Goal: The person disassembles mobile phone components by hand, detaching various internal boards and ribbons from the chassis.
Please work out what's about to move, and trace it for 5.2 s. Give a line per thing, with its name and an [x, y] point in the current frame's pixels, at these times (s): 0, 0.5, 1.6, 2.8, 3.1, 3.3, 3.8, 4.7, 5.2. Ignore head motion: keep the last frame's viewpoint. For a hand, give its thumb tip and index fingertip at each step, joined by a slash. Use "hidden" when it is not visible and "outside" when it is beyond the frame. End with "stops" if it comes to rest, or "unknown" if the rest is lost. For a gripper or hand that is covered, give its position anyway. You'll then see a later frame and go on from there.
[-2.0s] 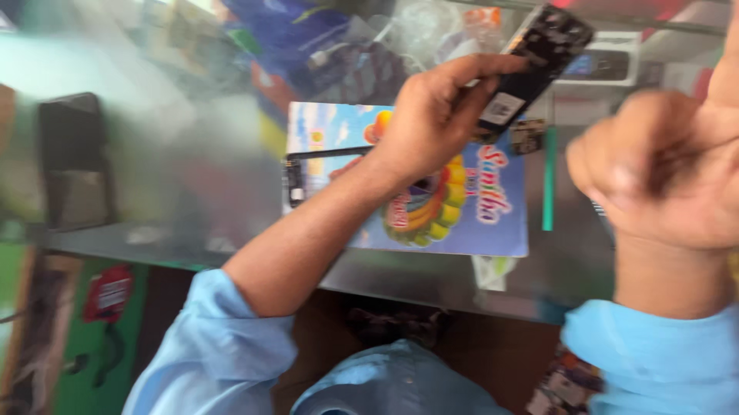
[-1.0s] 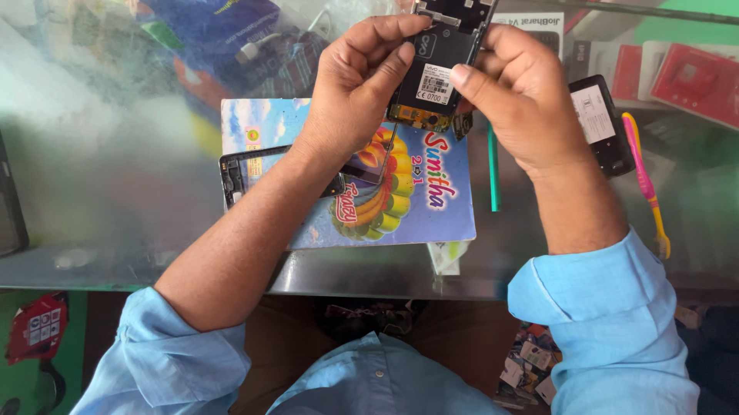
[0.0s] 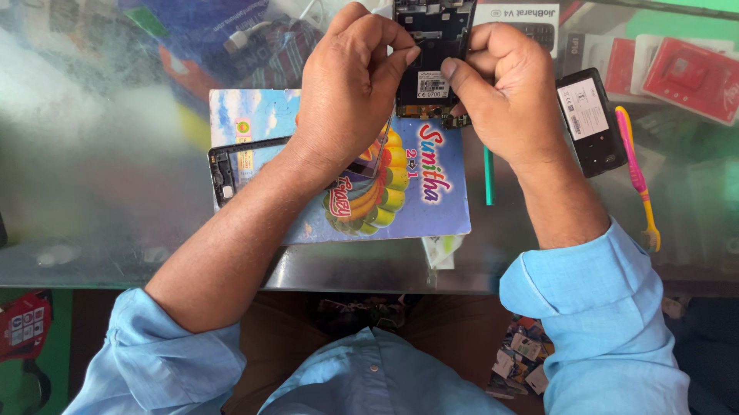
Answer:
black smartphone chassis: [433, 48] [433, 51] [432, 46] [439, 37] [440, 42] [445, 44] [446, 45] [434, 61] [430, 64]
black adhesive sheet with white label: [432, 71] [432, 71] [430, 68] [429, 65] [429, 71] [434, 76] [432, 76] [425, 86] [422, 91]
left hand: [413, 53]/[400, 51] [415, 57]/[407, 55] [416, 57]/[404, 45] [413, 57]/[409, 46] [420, 56]/[412, 46] [426, 65]/[421, 55] [425, 69]/[422, 60] [410, 25]/[448, 78] [409, 33]/[444, 80]
right hand: [446, 65]/[453, 58] [445, 62]/[452, 56] [443, 67]/[450, 56] [449, 60]/[496, 23] [438, 63]/[449, 44] [446, 56]/[448, 49] [445, 60]/[453, 59] [444, 53]/[455, 57] [439, 59]/[447, 62]

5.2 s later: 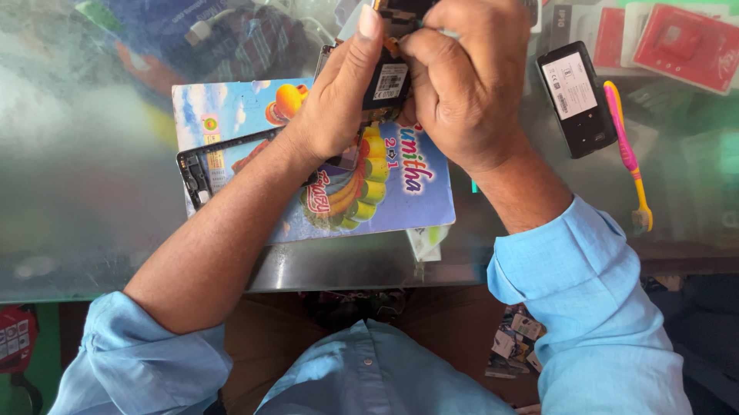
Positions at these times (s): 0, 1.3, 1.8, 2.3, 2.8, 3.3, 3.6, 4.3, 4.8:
black smartphone chassis: [398, 46] [390, 43] [387, 42] [388, 48] [387, 49] [377, 45] [374, 51] [376, 47] [381, 46]
black adhesive sheet with white label: [391, 76] [385, 76] [378, 78] [379, 81] [377, 82] [374, 79] [371, 79] [372, 79] [379, 82]
left hand: [371, 14]/[418, 63] [374, 24]/[405, 34] [348, 17]/[399, 29] [354, 6]/[413, 40] [351, 17]/[404, 46] [346, 17]/[392, 32] [364, 38]/[395, 34] [351, 4]/[406, 60] [356, 29]/[396, 51]
right hand: [409, 40]/[415, 43] [409, 58]/[409, 53] [410, 65]/[399, 64] [399, 68]/[409, 42] [395, 66]/[404, 72] [392, 74]/[404, 78] [393, 79]/[406, 82] [380, 91]/[400, 45] [416, 87]/[398, 84]

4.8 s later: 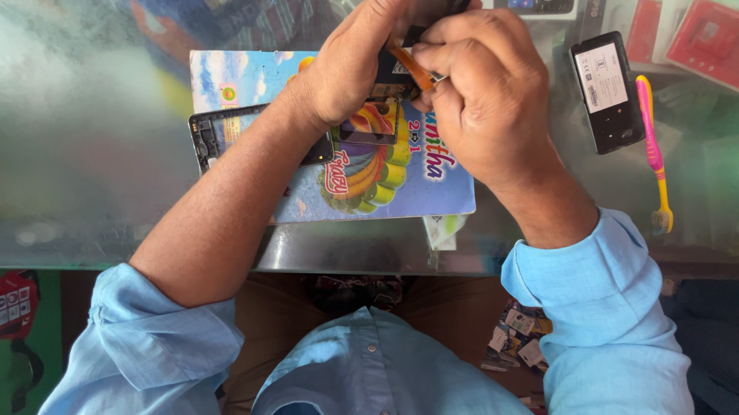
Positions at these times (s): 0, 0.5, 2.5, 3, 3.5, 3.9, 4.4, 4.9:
black smartphone chassis: [413, 23] [413, 24] hidden hidden hidden [393, 33] [399, 45] [405, 48]
black adhesive sheet with white label: [410, 60] [414, 59] [391, 70] [382, 73] [385, 77] [402, 64] [407, 49] [414, 47]
left hand: [391, 1]/[427, 30] [403, 11]/[405, 45] unknown
right hand: [447, 69]/[432, 63] [443, 74]/[434, 73] [420, 90]/[406, 95] [394, 92]/[392, 98] [396, 93]/[390, 92] [434, 82]/[417, 63] [442, 52]/[431, 34] [443, 43]/[444, 47]

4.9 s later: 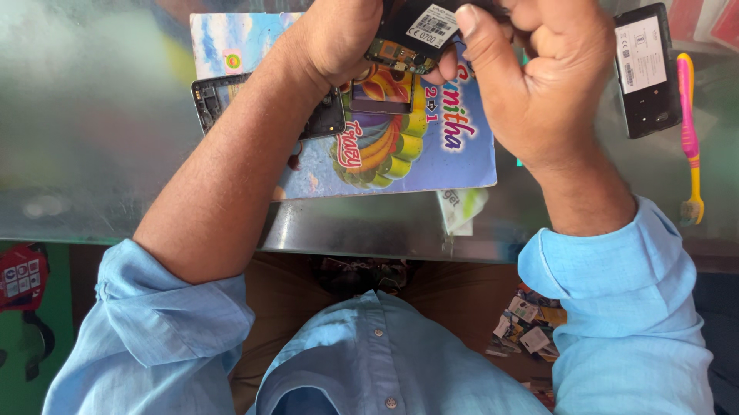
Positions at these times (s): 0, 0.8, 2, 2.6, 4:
black smartphone chassis: [423, 21] outside outside outside outside
black adhesive sheet with white label: [434, 18] [398, 64] [436, 24] [437, 12] [431, 6]
left hand: outside/[455, 27] outside outside outside outside
right hand: [467, 14]/[468, 19] [413, 95]/[425, 83] [476, 12]/[491, 2] [469, 7]/outside [425, 57]/[437, 53]

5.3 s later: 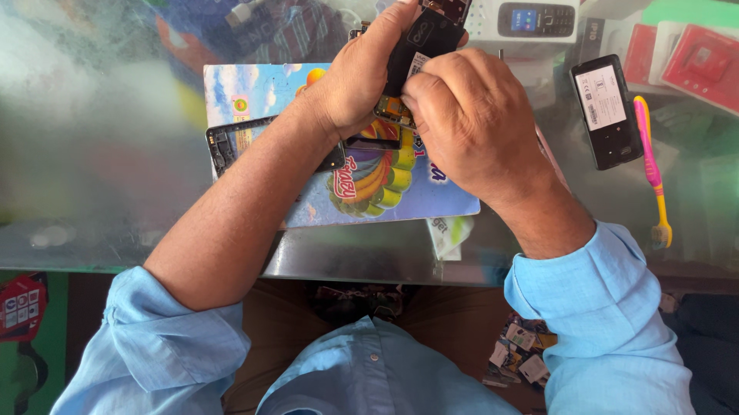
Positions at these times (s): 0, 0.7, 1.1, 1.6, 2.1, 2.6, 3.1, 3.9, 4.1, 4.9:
black smartphone chassis: [423, 48] [426, 50] [425, 49] [422, 44] [424, 46] [427, 53] [422, 48] [431, 56] [433, 62] [441, 61]
black adhesive sheet with white label: [416, 60] [421, 57] [421, 57] [417, 52] [420, 51] [419, 64] [417, 55] [425, 69] [429, 71] [444, 66]
left hand: [401, 5]/[451, 34] [405, 11]/[444, 39] [400, 6]/[449, 35] [401, 5]/[445, 35] [403, 9]/[438, 36] [409, 8]/[446, 31] [401, 5]/[448, 39] [412, 10]/[447, 64] [414, 10]/[453, 63] [423, 9]/[468, 70]
right hand: [417, 98]/[421, 96] [415, 95]/[424, 94] [412, 104]/[413, 92] [416, 96]/[421, 94] [418, 90]/[425, 88] [426, 78]/[434, 72] [409, 99]/[414, 84] [428, 76]/[434, 82] [433, 69]/[437, 77] [447, 52]/[449, 62]

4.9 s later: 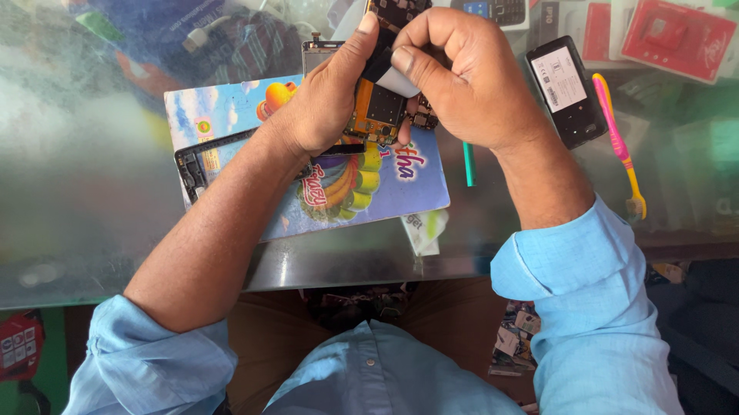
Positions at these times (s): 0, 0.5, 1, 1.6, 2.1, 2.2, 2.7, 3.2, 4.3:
black smartphone chassis: [389, 65] [390, 54] [391, 37] [406, 61] [397, 37] [395, 36] [390, 34] [393, 40] [395, 49]
black adhesive sheet with white label: [394, 69] [396, 68] [392, 54] [431, 33] [398, 36] [389, 42] [381, 42] [417, 24] [429, 6]
left hand: [362, 17]/[419, 71] [386, 86]/[416, 89] [386, 84]/[414, 75] [395, 104]/[433, 84] [384, 56]/[408, 58] [378, 49]/[398, 40] [376, 38]/[394, 24] [382, 42]/[403, 33] [388, 49]/[406, 42]
right hand: [394, 55]/[399, 65] [401, 55]/[401, 64] [398, 66]/[406, 58] [454, 18]/[461, 25] [409, 63]/[421, 50] [394, 77]/[406, 59] [381, 93]/[386, 56] [421, 37]/[440, 36] [443, 17]/[456, 23]

